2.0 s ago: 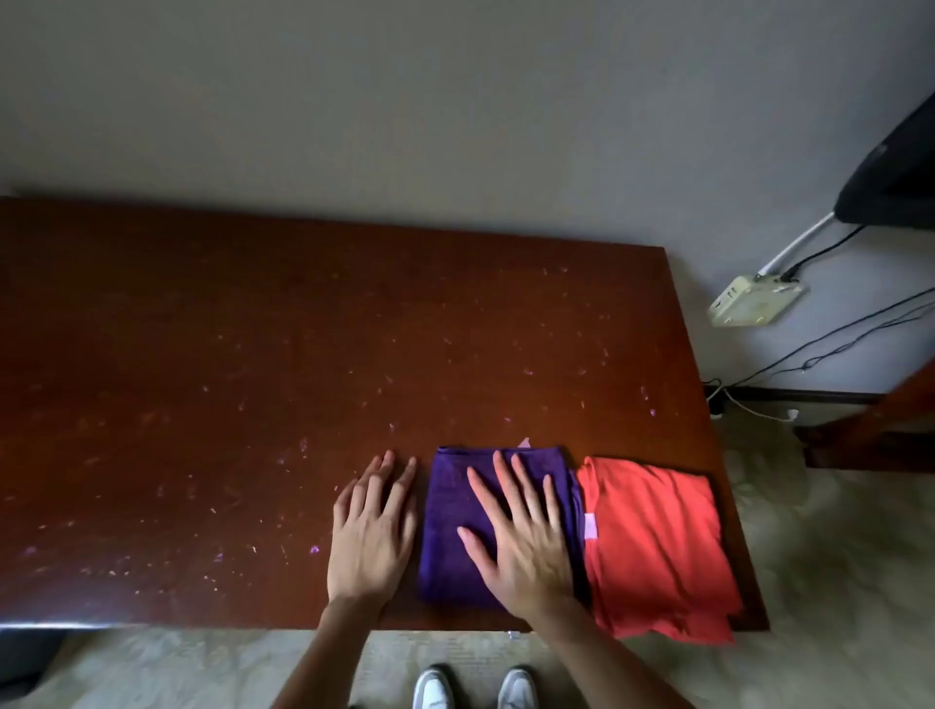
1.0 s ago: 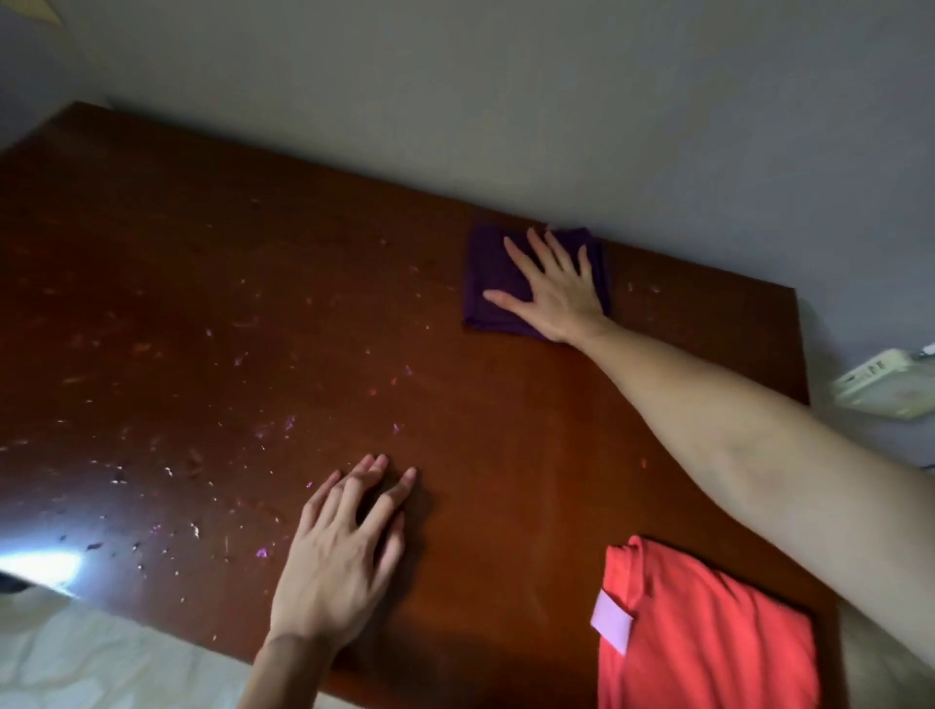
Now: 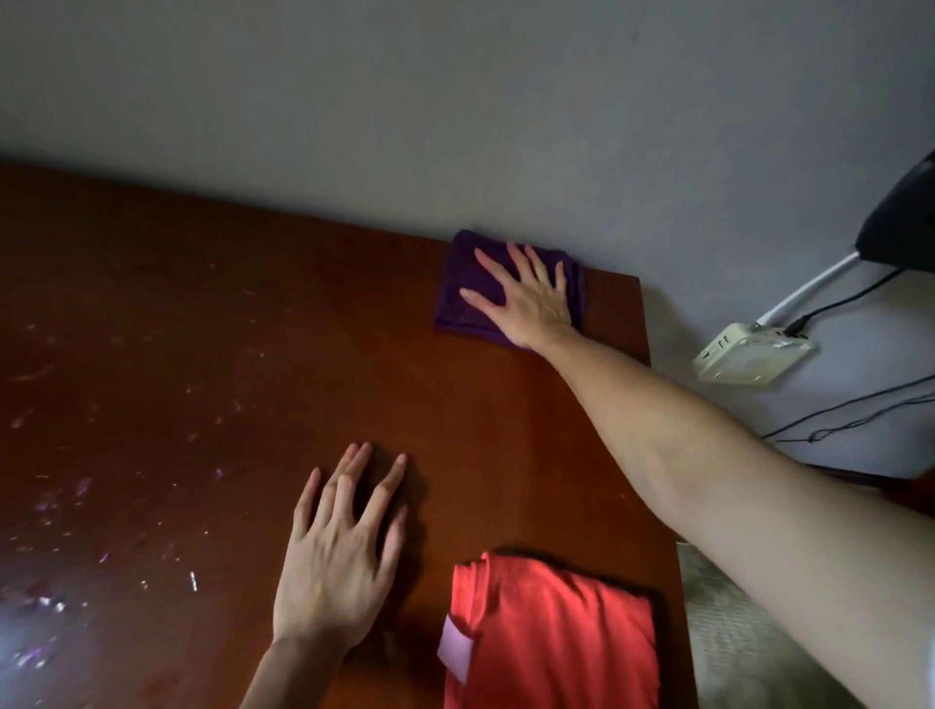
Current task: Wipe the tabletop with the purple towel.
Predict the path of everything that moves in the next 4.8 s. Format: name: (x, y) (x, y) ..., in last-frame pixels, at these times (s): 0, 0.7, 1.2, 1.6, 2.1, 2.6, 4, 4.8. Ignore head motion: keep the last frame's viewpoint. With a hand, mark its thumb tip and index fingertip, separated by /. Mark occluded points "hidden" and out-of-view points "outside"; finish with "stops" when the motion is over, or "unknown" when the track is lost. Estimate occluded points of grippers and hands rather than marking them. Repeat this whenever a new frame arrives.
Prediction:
purple towel: (510, 291) (609, 463) (563, 310) (423, 441) (253, 647) (302, 277) (167, 241) (90, 665)
left hand: (396, 515)/(394, 459) (396, 516)/(390, 462) (400, 512)/(391, 453) (309, 559)/(332, 522) outside outside outside outside
right hand: (466, 292)/(481, 252) (567, 479)/(574, 409) (503, 310)/(538, 271) (336, 468)/(392, 395) outside/(219, 574) (234, 276)/(289, 239) (86, 250)/(148, 210) outside/(33, 616)

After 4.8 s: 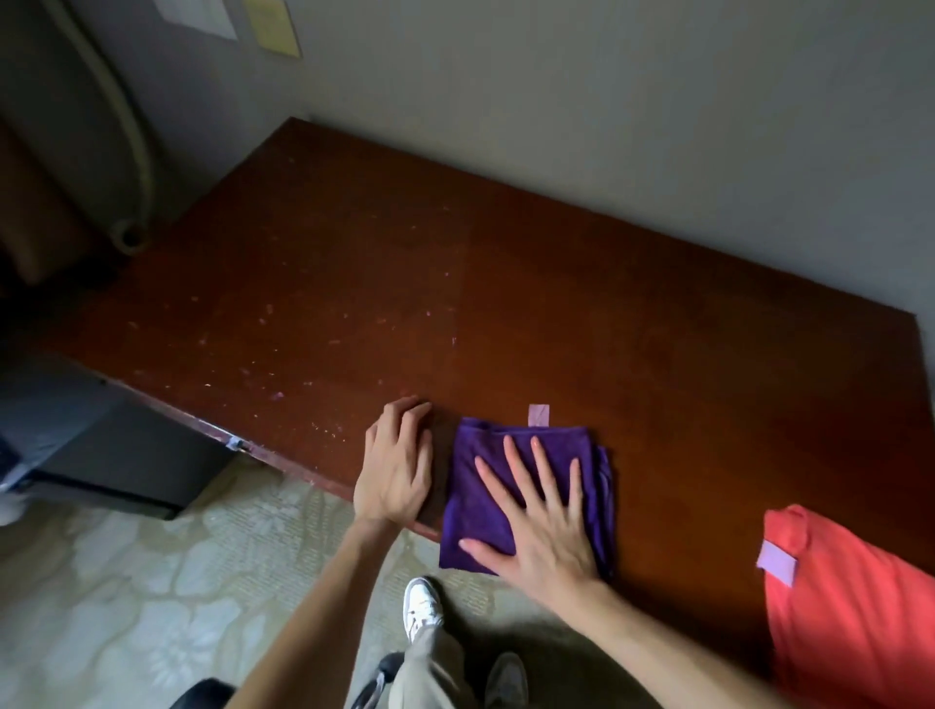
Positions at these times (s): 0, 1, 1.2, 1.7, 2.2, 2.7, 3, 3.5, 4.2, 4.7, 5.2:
purple towel: (527, 500) (196, 318) (156, 297) (355, 375) (445, 317) (455, 190) (438, 282) (404, 304) (381, 182) (364, 347) (281, 162)
left hand: (426, 434)/(431, 413) (98, 306)/(110, 298) (52, 314)/(64, 309) (206, 343)/(214, 329) (331, 363)/(342, 332) (334, 357)/(345, 327) (323, 355)/(335, 330) (253, 323)/(244, 304) (247, 321)/(237, 296) (243, 318)/(233, 298) (248, 325)/(237, 302)
right hand: (463, 544)/(483, 462) (115, 349)/(151, 291) (84, 333)/(110, 282) (303, 415)/(314, 356) (402, 338)/(417, 289) (416, 203)/(435, 172) (392, 306)/(412, 265) (354, 333)/(371, 287) (342, 201)/(362, 171) (323, 398)/(320, 336) (241, 181)/(250, 150)

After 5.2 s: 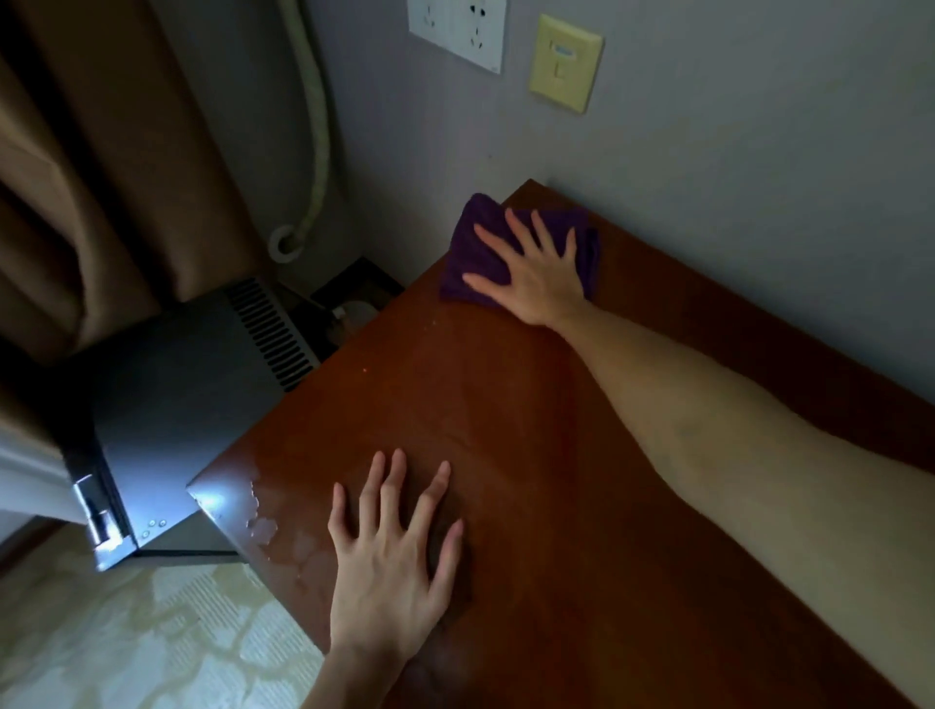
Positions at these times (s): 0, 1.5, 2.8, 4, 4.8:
purple towel: (520, 254) (394, 319) (621, 255) outside (640, 658)
left hand: (452, 525)/(437, 469) (451, 524)/(428, 476) (445, 519)/(437, 466) (440, 523)/(438, 475) (477, 574)/(482, 509)
right hand: (466, 275)/(480, 226) (325, 347)/(340, 310) (570, 268)/(593, 231) outside (596, 691)/(638, 607)

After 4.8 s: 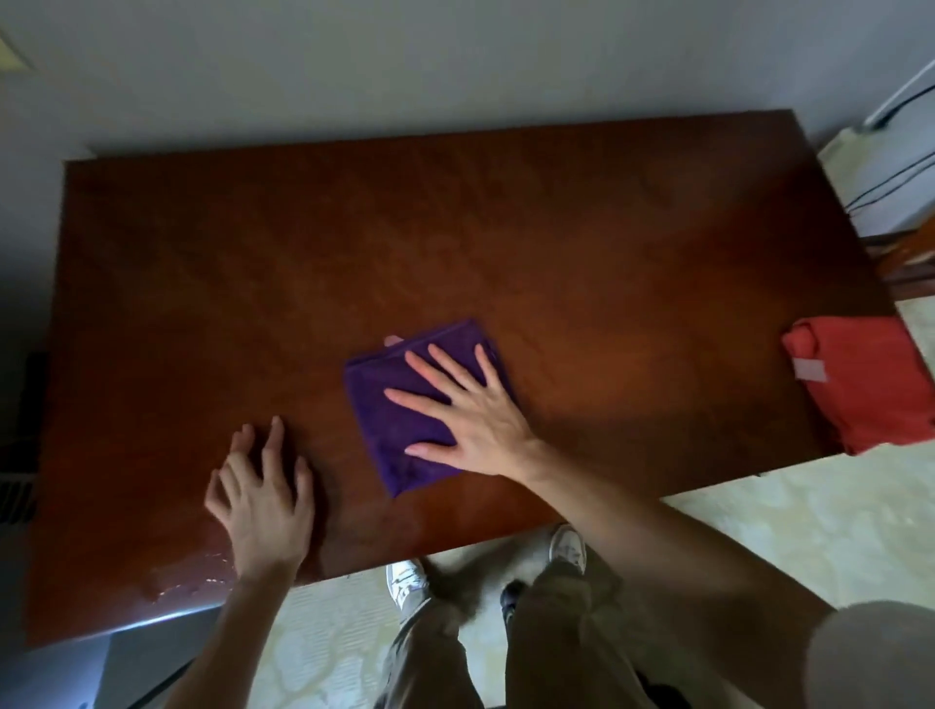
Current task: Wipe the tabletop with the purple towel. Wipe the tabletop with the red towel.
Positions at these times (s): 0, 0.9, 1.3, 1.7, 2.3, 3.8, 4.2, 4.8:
purple towel: (430, 405) (633, 277) (611, 165) (700, 328) (753, 415) stops
red towel: (865, 380) (865, 380) (865, 380) (865, 380) (865, 380) (803, 168) (899, 382) (718, 180)
left hand: (299, 462)/(274, 428) (564, 363)/(551, 331) (563, 364)/(553, 328) (566, 362)/(553, 330) (700, 369)/(678, 352) (758, 378)/(744, 340) stops
right hand: (413, 443)/(397, 383) (611, 297)/(604, 251) (588, 180)/(589, 144) (682, 355)/(681, 304) (812, 407)/(792, 363) (770, 179)/(761, 140) (865, 406)/(852, 346) (685, 196)/(669, 154)

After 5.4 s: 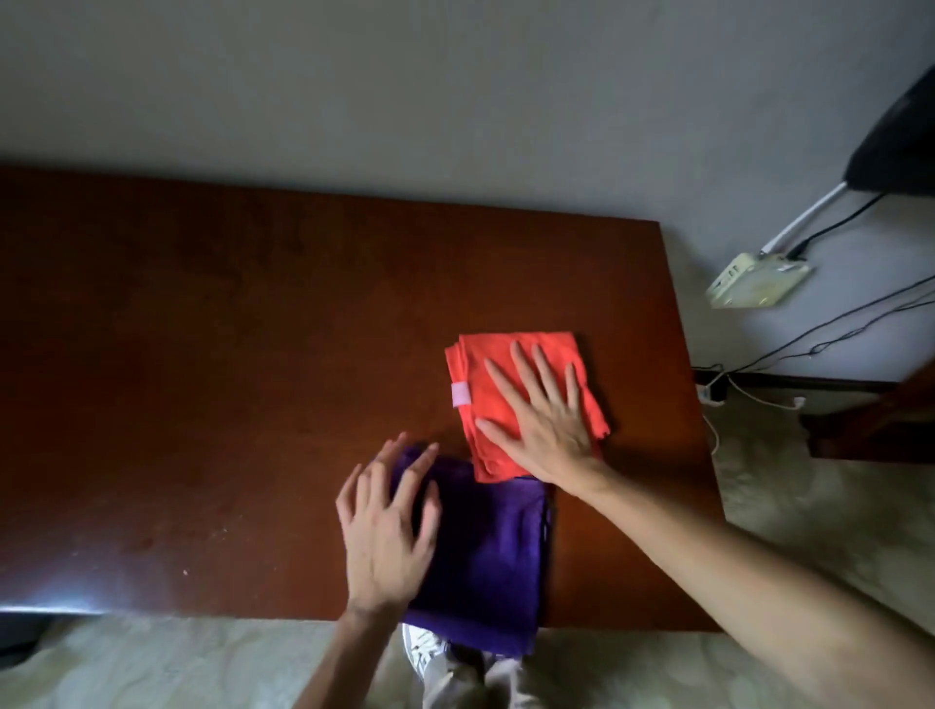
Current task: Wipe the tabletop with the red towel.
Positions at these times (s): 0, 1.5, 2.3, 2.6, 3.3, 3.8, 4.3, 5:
red towel: (526, 403) (419, 396) (487, 239) (368, 248) (251, 534) (268, 337) (273, 233) (202, 516)
left hand: (431, 490)/(433, 448) (283, 477)/(281, 431) (289, 474)/(281, 429) (295, 479)/(287, 431) (36, 424)/(61, 389) (16, 419)/(36, 380) stops
right hand: (484, 422)/(493, 363) (385, 437)/(372, 372) (439, 246)/(460, 206) (321, 262)/(341, 217) (179, 559)/(221, 476) (213, 354)/(243, 301) (224, 245)/(252, 203) (119, 536)/(166, 455)

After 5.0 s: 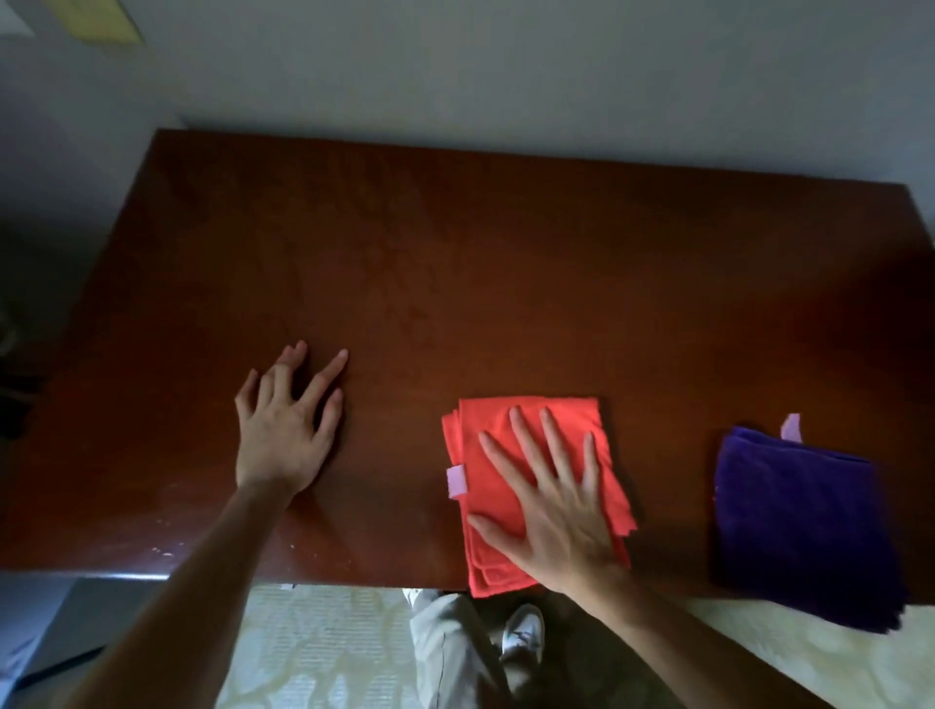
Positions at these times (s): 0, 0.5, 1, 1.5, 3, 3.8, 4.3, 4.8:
red towel: (538, 493) (440, 204) (435, 297) (398, 492) (252, 472) (247, 183) (209, 512) (202, 279)
left hand: (332, 393)/(336, 353) (329, 390)/(334, 350) (326, 376)/(334, 339) (310, 380)/(323, 348) (130, 380)/(148, 341) (135, 381)/(149, 340) (125, 376)/(143, 338) (69, 360)/(82, 321)
right hand: (471, 512)/(488, 432) (388, 219)/(403, 174) (379, 315)/(402, 260) (329, 501)/(366, 424) (180, 487)/(223, 407) (185, 201)/(220, 160) (146, 522)/(200, 447) (145, 300)/(174, 248)

